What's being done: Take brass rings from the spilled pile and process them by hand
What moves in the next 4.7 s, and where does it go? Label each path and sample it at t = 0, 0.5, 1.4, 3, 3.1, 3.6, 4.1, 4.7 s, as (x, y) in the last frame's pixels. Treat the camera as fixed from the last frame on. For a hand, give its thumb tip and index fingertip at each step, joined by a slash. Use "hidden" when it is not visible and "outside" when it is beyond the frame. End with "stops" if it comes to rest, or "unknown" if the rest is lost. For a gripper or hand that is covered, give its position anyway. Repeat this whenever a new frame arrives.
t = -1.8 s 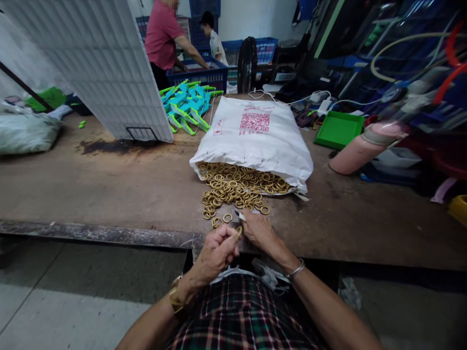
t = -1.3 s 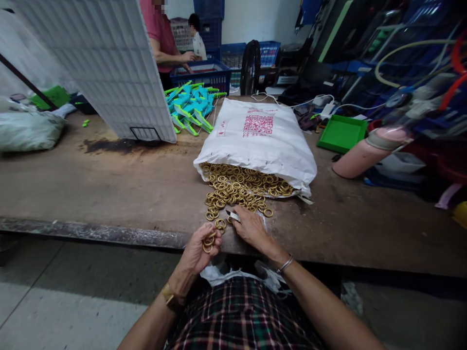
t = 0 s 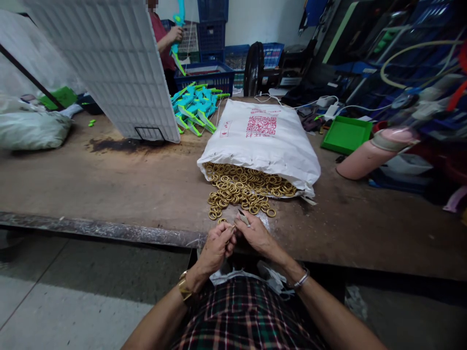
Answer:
small knife with white handle: (244, 218) (238, 228) (235, 214) (249, 209) (245, 211) (243, 212) (238, 221) (240, 213)
handful of brass rings: hidden hidden (206, 250) (222, 223) (224, 225) hidden hidden hidden
left hand: (235, 227)/(233, 233) (230, 224)/(229, 233) (209, 231)/(210, 240) (232, 218)/(235, 221) (232, 220)/(235, 222) (233, 217)/(231, 224) (232, 216)/(229, 223) (231, 222)/(229, 229)
right hand: (235, 219)/(237, 226) (240, 231)/(234, 231) (235, 219)/(231, 216) (238, 209)/(238, 212) (235, 211)/(237, 216) (235, 212)/(237, 220) (240, 225)/(234, 225) (239, 217)/(237, 220)

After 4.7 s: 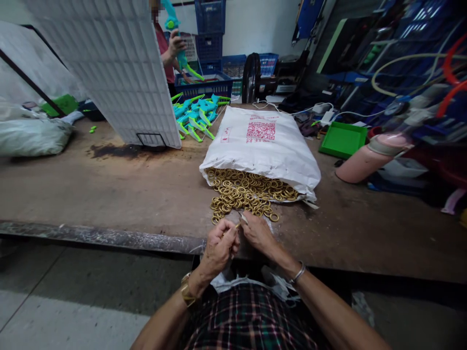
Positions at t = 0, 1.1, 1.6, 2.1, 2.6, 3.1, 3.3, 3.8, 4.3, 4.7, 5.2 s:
small knife with white handle: (243, 219) (243, 219) (243, 222) (243, 221) (242, 222) (244, 223) (237, 231) (239, 225) (229, 233) (248, 219) (248, 221)
handful of brass rings: hidden (216, 233) (222, 242) (221, 237) (225, 248) (218, 243) (216, 241) (209, 236) (196, 231) (213, 237) (220, 237)
brass ring: hidden hidden hidden hidden hidden hidden hidden (229, 235) (234, 231) stops
left hand: (236, 228)/(234, 235) (229, 224)/(228, 231) (227, 224)/(228, 228) (234, 229)/(234, 237) (231, 228)/(231, 234) (230, 228)/(228, 235) (232, 227)/(229, 235) (212, 219)/(213, 225) (197, 220)/(198, 225) (214, 219)/(217, 228) (235, 232)/(235, 227)
right hand: (242, 223)/(240, 226) (230, 221)/(235, 232) (233, 223)/(238, 232) (234, 222)/(239, 231) (234, 222)/(236, 229) (236, 224)/(239, 233) (239, 235)/(233, 237) (241, 228)/(237, 228) (232, 237)/(229, 230) (238, 224)/(239, 226) (236, 230)/(237, 226)

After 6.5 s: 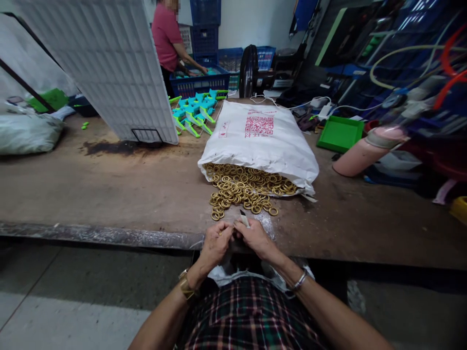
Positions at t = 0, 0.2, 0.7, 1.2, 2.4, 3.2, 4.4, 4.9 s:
small knife with white handle: (244, 219) (243, 219) (236, 229) (236, 229) (248, 206) (251, 215) (245, 219) (236, 228)
left hand: (234, 227)/(236, 235) (234, 226)/(233, 234) (231, 223)/(230, 230) (231, 226)/(230, 235) (226, 225)/(228, 230) (230, 223)/(232, 216) (233, 226)/(230, 232) (231, 227)/(229, 233)
right hand: (235, 223)/(237, 230) (235, 222)/(237, 231) (239, 233)/(232, 232) (242, 234)/(235, 229) (250, 207)/(250, 205) (240, 221)/(239, 217) (238, 221)/(240, 230) (241, 233)/(234, 230)

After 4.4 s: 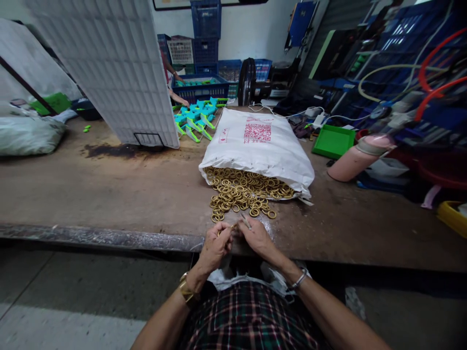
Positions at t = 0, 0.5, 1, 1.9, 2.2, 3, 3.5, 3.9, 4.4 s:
small knife with white handle: (244, 221) (236, 230) (236, 230) (236, 209) (236, 207) (253, 229) (266, 225) (267, 229) (252, 239)
handful of brass rings: (220, 232) (219, 233) (219, 235) (217, 248) (217, 246) (231, 235) (245, 238) (244, 240) (237, 242)
brass ring: hidden hidden hidden hidden hidden (246, 231) (257, 231) (257, 235) (252, 237)
left hand: (234, 227)/(231, 233) (231, 228)/(230, 234) (231, 229)/(230, 235) (222, 232)/(223, 235) (221, 232)/(225, 230) (249, 228)/(246, 232) (261, 233)/(261, 237) (260, 235)/(255, 242) (255, 236)/(249, 244)
right hand: (238, 223)/(240, 232) (240, 235)/(234, 232) (241, 235)/(233, 232) (235, 210)/(239, 206) (236, 209)/(239, 206) (250, 229)/(246, 227) (258, 225)/(260, 234) (259, 227)/(260, 237) (255, 243)/(247, 241)

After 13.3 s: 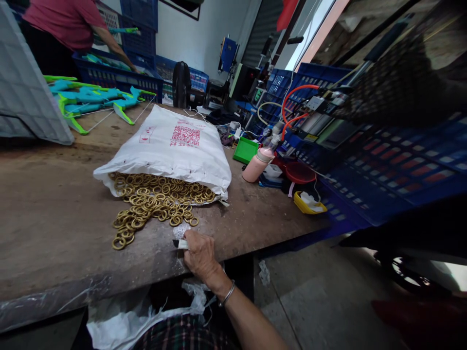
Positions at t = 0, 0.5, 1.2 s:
small knife with white handle: (181, 244) (187, 243) (197, 217)
right hand: (190, 248)/(183, 243) (193, 246)/(185, 241) (195, 219)/(196, 215)

